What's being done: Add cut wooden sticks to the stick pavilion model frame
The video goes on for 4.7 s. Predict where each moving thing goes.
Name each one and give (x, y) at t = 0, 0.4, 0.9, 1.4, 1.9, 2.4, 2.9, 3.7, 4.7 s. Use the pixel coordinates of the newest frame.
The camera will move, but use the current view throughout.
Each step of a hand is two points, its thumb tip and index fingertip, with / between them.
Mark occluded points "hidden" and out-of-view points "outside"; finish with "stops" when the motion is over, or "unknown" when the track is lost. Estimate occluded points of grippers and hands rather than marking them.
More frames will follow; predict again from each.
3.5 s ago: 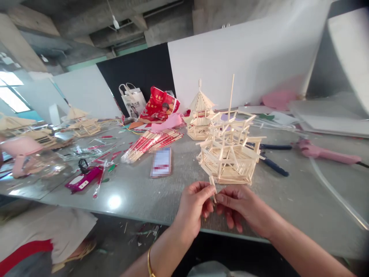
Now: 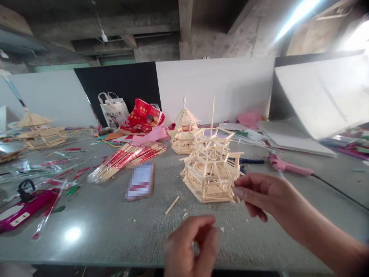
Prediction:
short wooden stick: (233, 187) (236, 199) hidden hidden hidden hidden hidden hidden hidden
right hand: (232, 191)/(233, 194) (232, 192)/(233, 203) (252, 184)/(250, 187) (229, 173)/(241, 180) (228, 176)/(243, 181) (231, 175)/(240, 177) (227, 170)/(237, 174) (228, 172)/(235, 174) (227, 173)/(229, 175)

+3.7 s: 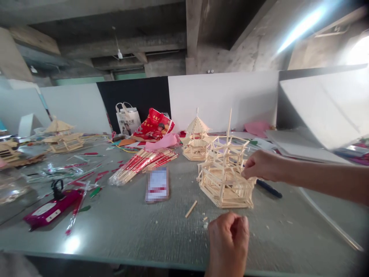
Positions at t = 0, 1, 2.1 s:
left hand: (244, 218)/(250, 233) (231, 218)/(236, 233) (231, 219)/(235, 233)
right hand: (247, 176)/(255, 178) (245, 178)/(248, 180) (240, 177)/(242, 177)

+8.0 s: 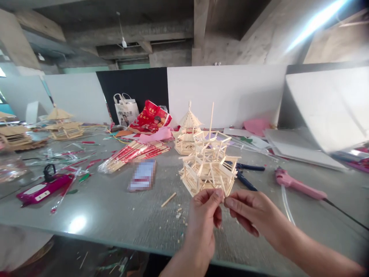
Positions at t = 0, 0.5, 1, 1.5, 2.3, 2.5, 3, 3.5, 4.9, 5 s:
short wooden stick: (223, 192) (217, 185) (215, 180) (215, 179) (216, 176) (216, 176) (215, 176) (215, 176) hidden hidden
left hand: (223, 189)/(223, 197) (215, 191)/(214, 193) (211, 191)/(213, 187) (210, 191)/(210, 184) (217, 186)/(213, 157) (218, 185)/(215, 157) (219, 186)/(216, 157) (220, 184)/(216, 158) (219, 181)/(217, 163) (218, 180)/(217, 156)
right hand: (225, 196)/(232, 214) (219, 184)/(229, 201) (217, 181)/(225, 192) (217, 180)/(220, 189) (217, 178)/(221, 190) (216, 178)/(219, 189) (215, 177)/(221, 188) (216, 178)/(218, 189) (225, 191)/(216, 173) (225, 192)/(216, 173)

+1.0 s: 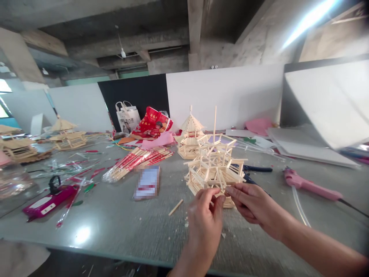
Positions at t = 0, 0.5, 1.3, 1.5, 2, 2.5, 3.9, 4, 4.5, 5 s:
left hand: (220, 197)/(221, 192) (219, 197)/(219, 189) (226, 191)/(219, 161) (227, 190)/(221, 161) (227, 191)/(222, 161) (229, 189)/(222, 162) (227, 185)/(224, 167) (226, 185)/(223, 159) (228, 186)/(223, 157) (228, 188)/(223, 157)
right hand: (226, 186)/(235, 198) (225, 185)/(229, 194) (225, 183)/(230, 196) (224, 183)/(228, 194) (223, 182)/(230, 194) (225, 183)/(227, 195) (234, 196)/(223, 177) (234, 197)/(224, 177) (232, 194)/(223, 179) (235, 194)/(223, 176)

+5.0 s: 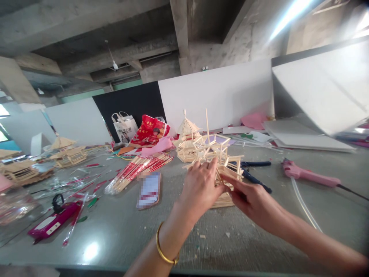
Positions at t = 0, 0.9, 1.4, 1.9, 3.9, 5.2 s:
short wooden stick: hidden hidden hidden hidden (211, 214) (220, 202)
left hand: (227, 187)/(219, 157) (225, 187)/(220, 158) (221, 186)/(221, 158) (221, 186)/(218, 158) (210, 206)/(212, 218) (220, 201)/(225, 211)
right hand: (234, 192)/(222, 175) (230, 193)/(224, 173) (231, 187)/(222, 178) (231, 186)/(221, 178) (256, 247)/(250, 251) (222, 212)/(224, 229)

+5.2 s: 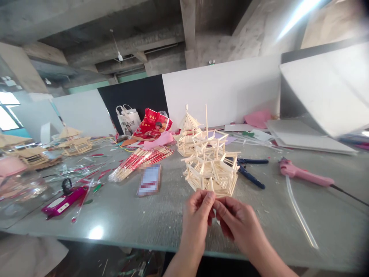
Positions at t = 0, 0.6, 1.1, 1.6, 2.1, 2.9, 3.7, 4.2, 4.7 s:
short wooden stick: (213, 192) (212, 186) (214, 181) (212, 179) (212, 179) (212, 175) (214, 176) (216, 178) (219, 182)
left hand: (213, 191)/(217, 200) (211, 184)/(210, 193) (213, 179)/(213, 187) (213, 178)/(208, 188) (212, 177)/(208, 189) (211, 177)/(209, 189) (213, 175)/(210, 186) (215, 180)/(211, 187) (222, 188)/(226, 197)
right hand: (214, 201)/(215, 215) (213, 187)/(217, 205) (217, 191)/(218, 195) (214, 186)/(214, 194) (214, 185)/(213, 193) (215, 183)/(213, 189) (216, 184)/(212, 188) (218, 193)/(214, 198) (227, 191)/(224, 207)

